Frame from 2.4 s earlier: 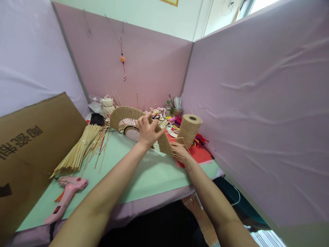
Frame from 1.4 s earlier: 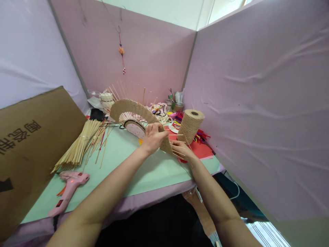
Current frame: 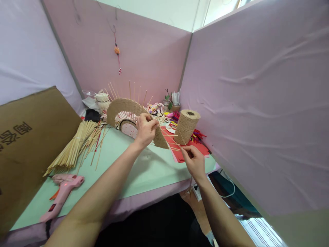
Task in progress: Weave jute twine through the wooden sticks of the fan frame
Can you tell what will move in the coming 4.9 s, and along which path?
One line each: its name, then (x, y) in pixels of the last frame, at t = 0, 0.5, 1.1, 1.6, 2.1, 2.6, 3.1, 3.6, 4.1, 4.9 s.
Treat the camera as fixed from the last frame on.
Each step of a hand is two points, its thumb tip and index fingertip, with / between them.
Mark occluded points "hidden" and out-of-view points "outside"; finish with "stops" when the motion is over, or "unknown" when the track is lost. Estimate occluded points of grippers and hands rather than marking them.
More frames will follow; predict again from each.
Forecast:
woven fan frame with wooden sticks: (138, 115) (138, 114) (130, 110) (130, 105) (130, 108) (132, 109) (137, 115) (139, 118) stops
strand of jute twine: (181, 146) (180, 149) (170, 143) (166, 137) (164, 137) (163, 139) (169, 147) (170, 148) (182, 149) (183, 146)
left hand: (157, 124)/(158, 125) (156, 123)/(157, 124) (149, 113)/(151, 114) (149, 117)/(153, 110) (149, 127)/(161, 119) (150, 134)/(155, 136) (157, 135)/(159, 133) (161, 139)/(162, 135) stops
right hand: (182, 149)/(181, 150) (181, 151)/(178, 152) (167, 146)/(165, 148) (164, 139)/(162, 136) (162, 139)/(161, 137) (161, 139)/(160, 135) (169, 149)/(169, 146) (170, 150)/(169, 148) (181, 148)/(183, 151) (183, 146)/(184, 149)

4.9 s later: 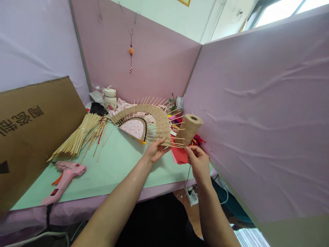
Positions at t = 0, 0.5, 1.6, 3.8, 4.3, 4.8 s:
woven fan frame with wooden sticks: (145, 117) (146, 117) (149, 122) (146, 129) stops
strand of jute twine: (186, 148) (173, 150) (187, 150) (185, 143) (178, 144) (177, 144)
left hand: (165, 139)/(166, 134) (166, 139)/(166, 136) (170, 144)/(171, 141) (169, 153)/(168, 152) (169, 153)/(169, 151) (166, 150)/(170, 148)
right hand: (186, 147)/(186, 150) (171, 150)/(172, 154) (187, 151)/(186, 152) (186, 144)/(186, 143) (178, 143)/(180, 144) unknown

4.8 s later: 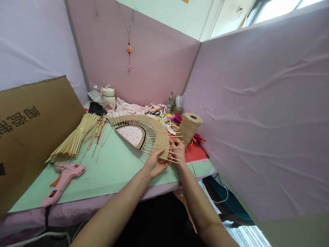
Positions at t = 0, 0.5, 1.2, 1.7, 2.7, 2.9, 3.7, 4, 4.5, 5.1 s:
woven fan frame with wooden sticks: (145, 128) (144, 130) (142, 132) (143, 133) (153, 134) (154, 135) (150, 141) stops
strand of jute twine: (177, 143) (176, 143) (178, 143) (175, 142) (170, 138) (167, 135) (160, 138) (161, 136) (161, 140) (163, 141)
left hand: (166, 149)/(170, 148) (162, 154)/(166, 151) (154, 160)/(159, 158) (155, 161)/(158, 159) (156, 176)/(163, 172) (161, 173)/(164, 180) (157, 147)/(159, 134) (154, 145)/(165, 130) (156, 144)/(166, 138) (163, 144)/(166, 144)

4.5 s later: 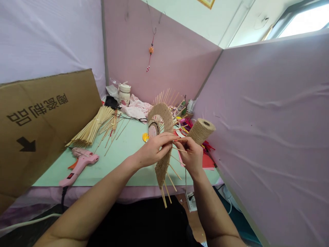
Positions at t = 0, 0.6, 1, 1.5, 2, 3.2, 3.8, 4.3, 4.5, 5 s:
strand of jute twine: (175, 141) (179, 142) (185, 143) (185, 139) (172, 133) (178, 124) (187, 119) (190, 112) (183, 115) (174, 118)
left hand: (171, 145)/(181, 140) (178, 146)/(181, 145) (171, 146)/(180, 144) (171, 146)/(179, 143) (169, 144)/(177, 139) (173, 143)/(177, 144) (176, 144)/(176, 144) (175, 144)/(176, 145) (174, 144)/(176, 145) (173, 144)/(174, 145)
right hand: (175, 142)/(176, 144) (178, 142)/(180, 146) (189, 151)/(186, 143) (189, 139)/(188, 138) (171, 133)/(170, 134) (176, 122)/(183, 128) (192, 124)/(187, 127) (193, 112)/(189, 113) (183, 116)/(184, 115) (173, 117)/(175, 116)

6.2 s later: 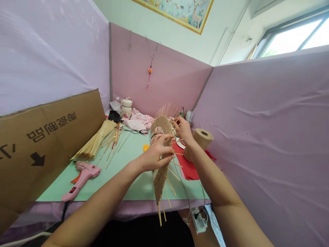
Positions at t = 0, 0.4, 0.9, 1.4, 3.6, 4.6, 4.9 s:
strand of jute twine: (175, 121) (170, 123) (169, 125) (178, 108) (175, 103) (168, 107) (167, 104)
left hand: (173, 156)/(174, 156) (170, 155)/(173, 148) (167, 125)/(169, 126) (168, 126)/(169, 128) (165, 125)/(162, 124) (160, 124)/(161, 117) (160, 122)/(160, 120)
right hand: (173, 121)/(174, 123) (168, 122)/(169, 124) (165, 123)/(167, 125) (180, 110)/(177, 108) (174, 103)/(174, 101) (168, 106)/(171, 104) (166, 104)/(169, 102)

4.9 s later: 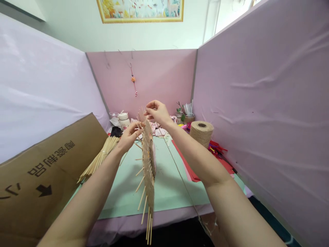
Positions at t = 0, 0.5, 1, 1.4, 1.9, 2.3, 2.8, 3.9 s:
woven fan frame with wooden sticks: (149, 158) (148, 158) (153, 160) (157, 158) stops
strand of jute twine: (147, 109) (138, 104) (156, 122) (157, 123) (154, 124) (155, 122) (149, 111) (154, 109)
left hand: (143, 129)/(145, 127) (146, 130)/(148, 128) (150, 131)/(152, 127) (153, 131)/(155, 126) (149, 131)/(147, 123) (150, 130)/(152, 124) (151, 131)/(153, 124) (151, 131)/(154, 124)
right hand: (146, 109)/(147, 107) (140, 106)/(135, 105) (152, 123)/(154, 122) (150, 124)/(154, 121) (147, 125)/(153, 123) (149, 123)/(154, 120) (146, 112)/(149, 109) (148, 106)/(154, 106)

